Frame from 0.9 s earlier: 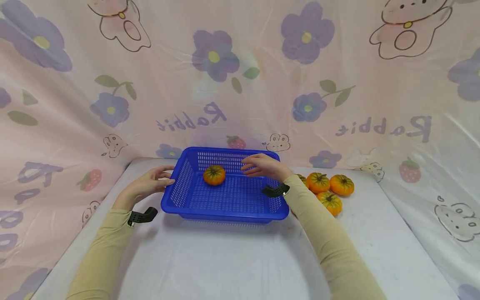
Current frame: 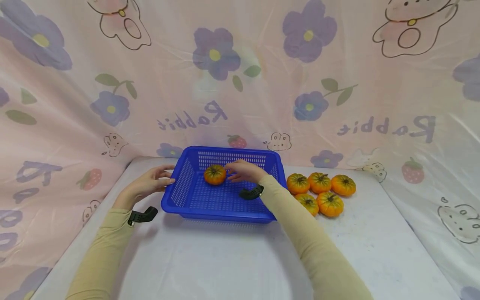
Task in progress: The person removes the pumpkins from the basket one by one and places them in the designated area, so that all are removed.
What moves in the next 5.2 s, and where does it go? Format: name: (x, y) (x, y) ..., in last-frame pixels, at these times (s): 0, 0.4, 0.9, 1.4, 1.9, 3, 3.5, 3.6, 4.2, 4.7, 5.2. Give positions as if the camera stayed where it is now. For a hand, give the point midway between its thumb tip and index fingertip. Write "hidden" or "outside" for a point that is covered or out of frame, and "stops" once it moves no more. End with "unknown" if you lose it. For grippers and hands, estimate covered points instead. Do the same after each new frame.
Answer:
small orange pumpkin: (215, 175) (212, 175) (201, 179) (200, 182) (199, 185) (200, 181) (215, 160) (219, 159) (251, 160) (276, 165) (308, 171)
right hand: (226, 169) (220, 171) (211, 178) (209, 180) (206, 183) (207, 175) (224, 155) (229, 153) (260, 152) (286, 158) (320, 166)

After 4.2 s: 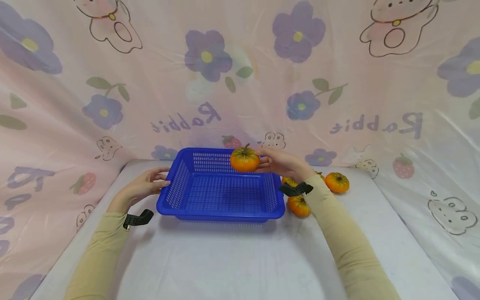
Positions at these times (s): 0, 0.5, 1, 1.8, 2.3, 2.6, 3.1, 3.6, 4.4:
small orange pumpkin: (245, 160) (270, 165) (302, 169) (334, 185) (348, 191) (350, 195) (352, 200) stops
right hand: (253, 152) (279, 157) (313, 165) (349, 182) (364, 188) (366, 193) (367, 198) (364, 200) (363, 198)

